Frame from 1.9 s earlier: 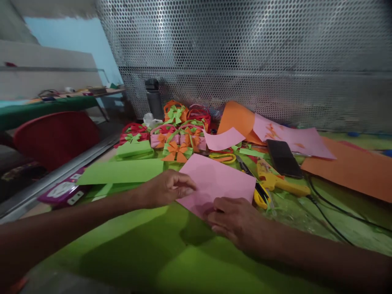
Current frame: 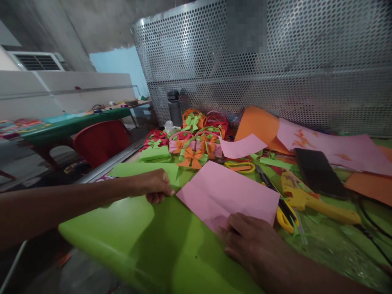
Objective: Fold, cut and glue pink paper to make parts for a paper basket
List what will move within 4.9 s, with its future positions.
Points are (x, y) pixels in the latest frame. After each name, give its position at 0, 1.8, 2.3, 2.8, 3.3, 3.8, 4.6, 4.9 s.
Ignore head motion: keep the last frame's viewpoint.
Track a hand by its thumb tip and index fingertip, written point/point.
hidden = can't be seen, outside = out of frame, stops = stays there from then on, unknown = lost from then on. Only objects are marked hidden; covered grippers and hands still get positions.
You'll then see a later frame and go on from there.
pink paper sheet: (228, 198) (234, 202) (232, 149) (219, 139) (213, 136) (229, 158) (224, 151) (225, 152)
left hand: (177, 196)/(163, 196) (193, 212)/(197, 209) (195, 165)/(194, 169) (180, 155)/(178, 166) (179, 156)/(177, 167) (187, 165)/(187, 171) (187, 163)/(184, 172) (186, 164)/(184, 173)
right hand: (226, 246)/(223, 248) (230, 227)/(222, 213) (200, 288)/(185, 264) (216, 201)/(215, 182) (213, 197)/(212, 179) (222, 220)/(222, 195) (222, 205)/(222, 199) (216, 210)/(216, 209)

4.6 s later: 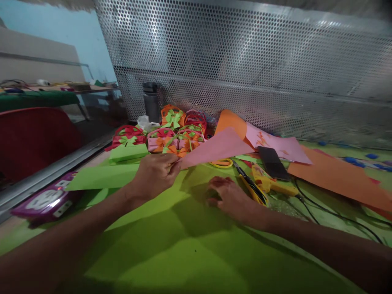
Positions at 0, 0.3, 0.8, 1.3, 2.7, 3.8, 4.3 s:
pink paper sheet: (216, 149) (216, 149) (215, 156) (211, 157) (205, 222) (195, 223) (200, 204)
left hand: (180, 161)/(175, 171) (179, 163)/(176, 172) (179, 165)/(179, 172) (178, 157)/(181, 162) (195, 192)/(196, 200) (197, 204)/(197, 209) (201, 191)/(203, 203)
right hand: (211, 199)/(209, 194) (205, 204)/(206, 204) (214, 205)/(202, 210) (226, 176)/(218, 179) (232, 185)/(225, 170) (226, 249)/(218, 250) (219, 213)/(230, 222)

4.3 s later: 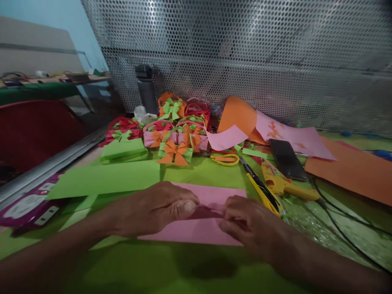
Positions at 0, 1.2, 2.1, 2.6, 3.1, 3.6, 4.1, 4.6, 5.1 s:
left hand: (199, 204)/(203, 215) (198, 239)/(207, 219) (199, 241)/(208, 217) (200, 239)/(207, 217) (194, 242)/(208, 217) (193, 254)/(210, 221) (194, 254)/(210, 220) (197, 256)/(210, 220) (194, 246)/(211, 219)
right hand: (221, 223)/(235, 235) (222, 211)/(226, 222) (220, 211)/(226, 221) (221, 210)/(227, 221) (222, 208)/(227, 221) (224, 209)/(230, 219) (225, 206)/(232, 219) (224, 208)/(233, 221) (227, 209)/(230, 221)

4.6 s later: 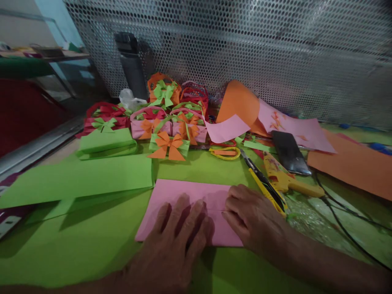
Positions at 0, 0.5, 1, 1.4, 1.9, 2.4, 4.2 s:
pink paper sheet: (195, 212) (195, 212) (205, 213) (207, 211) (206, 212) (205, 210) (202, 214)
left hand: (195, 260)/(209, 221) (192, 249)/(210, 220) (204, 256)/(209, 220) (201, 253)/(207, 219) outside/(165, 224) (171, 252)/(158, 264) unknown
right hand: (225, 208)/(235, 222) (229, 209)/(231, 222) (225, 251)/(204, 232) (225, 253)/(206, 233) (216, 272)/(207, 233) outside/(206, 231) outside/(205, 233)

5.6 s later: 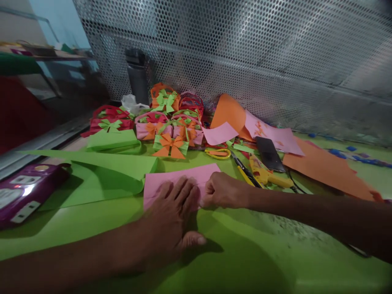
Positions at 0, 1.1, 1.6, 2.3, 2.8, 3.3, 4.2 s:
pink paper sheet: (184, 189) (182, 187) (184, 188) (183, 194) (205, 203) (207, 201) (203, 192)
left hand: (208, 246)/(199, 190) (203, 250)/(196, 190) (201, 250)/(195, 191) (188, 214)/(198, 197) (212, 268)/(218, 204) (219, 263)/(216, 200) (206, 245)/(209, 188)
right hand: (205, 206)/(216, 205) (223, 198)/(232, 197) (235, 192)/(241, 196) (224, 169)/(216, 169) (221, 237)/(217, 203) (219, 240)/(213, 207) (216, 244)/(213, 201)

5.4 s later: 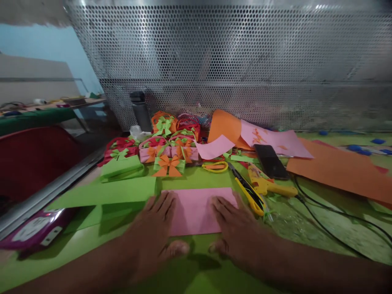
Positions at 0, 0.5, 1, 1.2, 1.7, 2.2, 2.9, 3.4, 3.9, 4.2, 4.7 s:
left hand: (185, 253)/(182, 196) (194, 253)/(189, 198) (194, 256)/(190, 199) (193, 253)/(190, 196) (193, 254)/(191, 196) (194, 258)/(189, 196) (195, 261)/(187, 198) (195, 259)/(190, 198) (195, 255)/(189, 198) (193, 256)/(189, 197) (194, 253)/(186, 199)
right hand: (204, 244)/(209, 206) (211, 238)/(211, 206) (193, 237)/(193, 202) (209, 240)/(210, 205) (197, 233)/(195, 201) (195, 236)/(196, 199) (192, 239)/(192, 206) (191, 237)/(192, 203) (209, 232)/(215, 201) (196, 238)/(196, 203) (191, 236)/(188, 203)

